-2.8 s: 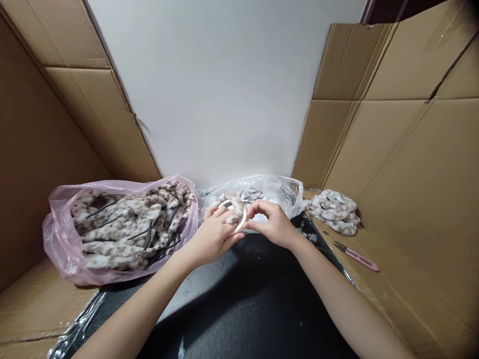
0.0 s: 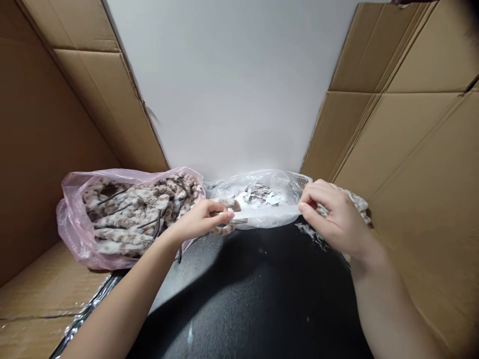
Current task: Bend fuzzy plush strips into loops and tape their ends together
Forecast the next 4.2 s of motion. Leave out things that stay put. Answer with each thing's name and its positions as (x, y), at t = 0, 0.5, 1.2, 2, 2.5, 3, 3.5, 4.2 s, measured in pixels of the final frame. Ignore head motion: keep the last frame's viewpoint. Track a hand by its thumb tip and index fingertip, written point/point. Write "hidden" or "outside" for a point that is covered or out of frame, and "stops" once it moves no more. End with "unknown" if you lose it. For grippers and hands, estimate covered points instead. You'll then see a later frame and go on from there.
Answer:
white tape roll: (228, 220) (239, 223) (240, 226) (226, 216) (237, 246) (234, 251) (229, 256) (229, 256)
spotted plush loop: (227, 214) (235, 211) (237, 213) (229, 207) (241, 234) (241, 240) (256, 213) (256, 227)
strip of white tape: (267, 212) (255, 220) (254, 237) (273, 226) (290, 216) (286, 176) (276, 183) (284, 169)
left hand: (234, 214)/(224, 227) (245, 225)/(233, 233) (247, 227)/(235, 237) (237, 217)/(217, 228) (240, 245)/(233, 251) (243, 270)/(232, 272) (244, 208)/(245, 204) (251, 205)/(260, 211)
right hand: (302, 204)/(309, 217) (249, 232)/(252, 220) (256, 233)/(255, 222) (246, 228)/(252, 235) (274, 208)/(283, 212) (284, 187)/(291, 196) (269, 205)/(269, 192) (282, 239)/(278, 163)

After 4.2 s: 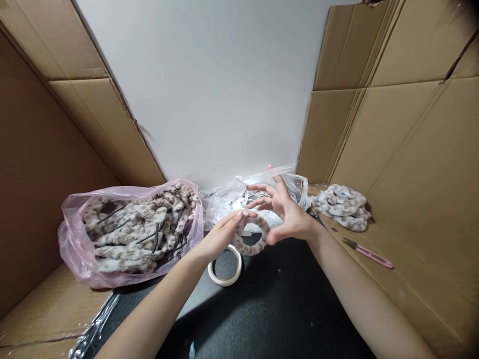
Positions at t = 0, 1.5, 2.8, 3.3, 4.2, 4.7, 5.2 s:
spotted plush loop: (251, 233) (247, 236) (244, 226) (247, 232) (275, 247) (270, 244) (266, 239)
strip of white tape: (268, 175) (268, 227) (271, 236) (272, 241) (264, 262) (255, 256) (247, 256)
left hand: (244, 212)/(254, 217) (250, 215)/(250, 210) (250, 216)/(247, 219) (253, 220)/(248, 220) (267, 249)/(272, 251) (258, 239)/(261, 242) (257, 237)/(259, 240)
right hand: (270, 245)/(264, 168) (255, 224)/(260, 236) (252, 223)/(260, 234) (255, 230)/(262, 236) (258, 242)/(262, 246) (254, 234)/(253, 244) (256, 221)/(247, 224)

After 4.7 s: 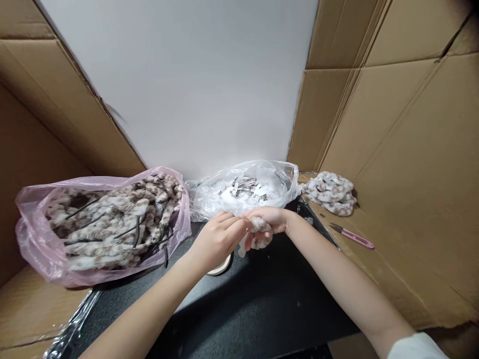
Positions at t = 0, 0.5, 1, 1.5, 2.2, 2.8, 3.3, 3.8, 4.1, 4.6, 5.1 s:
spotted plush loop: (259, 232) (255, 228) (254, 223) (256, 234) (255, 220) (245, 211) (240, 219) (236, 233) (239, 238) (247, 239) (247, 238)
strip of white tape: (243, 245) (236, 246) hidden hidden hidden (240, 199) hidden hidden hidden (241, 219) (240, 223)
left hand: (246, 229)/(250, 231) (245, 227)/(247, 230) (246, 225)/(244, 228) (245, 227)/(249, 230) (244, 221)/(243, 224) (244, 220)/(244, 219) (245, 220)/(242, 223) (241, 219)/(237, 234) (244, 221)/(238, 240) (246, 232)/(245, 233) (236, 214)/(245, 224)
right hand: (243, 224)/(241, 233) (245, 210)/(235, 214) (241, 214)/(244, 202) (236, 225)/(239, 223) (241, 209)/(247, 191) (240, 205)/(246, 185) (243, 213)/(242, 192) (243, 218)/(239, 201) (245, 222)/(239, 207) (254, 222)/(244, 212) (255, 225)/(244, 220)

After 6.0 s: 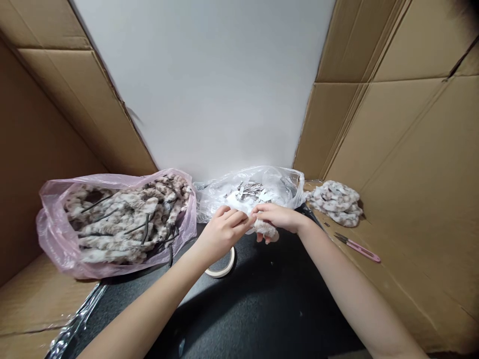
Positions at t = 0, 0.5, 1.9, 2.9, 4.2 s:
spotted plush loop: (263, 229) (258, 231) (263, 234) (251, 234) (245, 239)
strip of white tape: hidden hidden (244, 243) (252, 210) (242, 225)
left hand: (245, 224)/(256, 219) (252, 232)/(254, 233) (257, 228)/(246, 231) (245, 224)/(245, 227) (242, 213)/(237, 228)
right hand: (251, 219)/(251, 222) (251, 226)/(246, 214) (248, 222)/(253, 203) (247, 220)/(254, 207) (250, 222)/(247, 229)

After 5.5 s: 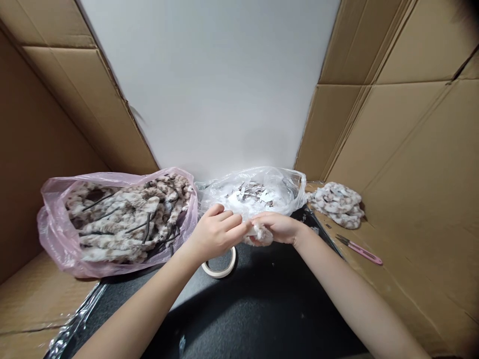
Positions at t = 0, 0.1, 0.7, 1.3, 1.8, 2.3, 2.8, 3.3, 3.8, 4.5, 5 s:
spotted plush loop: (257, 234) (257, 233) (254, 229) (253, 227) (250, 232) (243, 227) (245, 219) (255, 240) (263, 262) (262, 249) (303, 182)
strip of white tape: hidden hidden hidden (247, 219) (247, 217) (248, 216) (246, 217) (247, 220) (239, 262) (242, 256) (285, 179)
left hand: (246, 228)/(246, 228) (248, 230)/(247, 227) (250, 227)/(248, 228) (250, 223)/(246, 223) (248, 217)/(242, 220) (251, 224)/(240, 218) (250, 222)/(238, 215) (245, 225)/(245, 223) (254, 231)/(248, 254) (254, 221)/(245, 238) (236, 200)/(246, 207)
right hand: (248, 226)/(251, 233) (248, 225)/(251, 227) (249, 216)/(254, 214) (250, 212)/(252, 216) (254, 219)/(253, 224) (253, 223)/(249, 226) (256, 229)/(244, 201) (251, 221)/(264, 236) (249, 228)/(268, 235) (249, 217)/(265, 228) (312, 167)/(307, 176)

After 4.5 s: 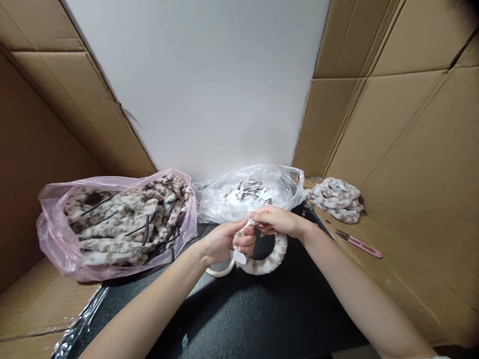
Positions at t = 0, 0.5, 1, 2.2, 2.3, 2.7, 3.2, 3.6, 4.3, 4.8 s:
spotted plush loop: (260, 247) (300, 179) (330, 194) hidden hidden hidden hidden hidden hidden hidden
spotted plush strip with black cord: hidden hidden hidden (170, 201) (172, 199) (189, 223) (226, 249) (239, 252) (222, 231) (207, 227)
strip of white tape: (240, 255) (282, 176) hidden hidden hidden hidden hidden hidden hidden hidden
left hand: (252, 220)/(243, 237) (233, 199)/(244, 206) (228, 202)/(230, 204) (170, 201)/(169, 205) (169, 197)/(168, 201) (170, 181)/(172, 184) (228, 214)/(229, 215) (231, 203)/(236, 217) (171, 180)/(168, 192) (127, 177)/(121, 189)
right hand: (246, 216)/(263, 226) (308, 164)/(304, 172) (327, 189)/(330, 190) (292, 196)/(291, 193) (291, 195)/(290, 192) (243, 221)/(238, 208) (224, 225)/(222, 231) (228, 217)/(229, 230) (222, 232)/(228, 243) (223, 237)/(230, 245)

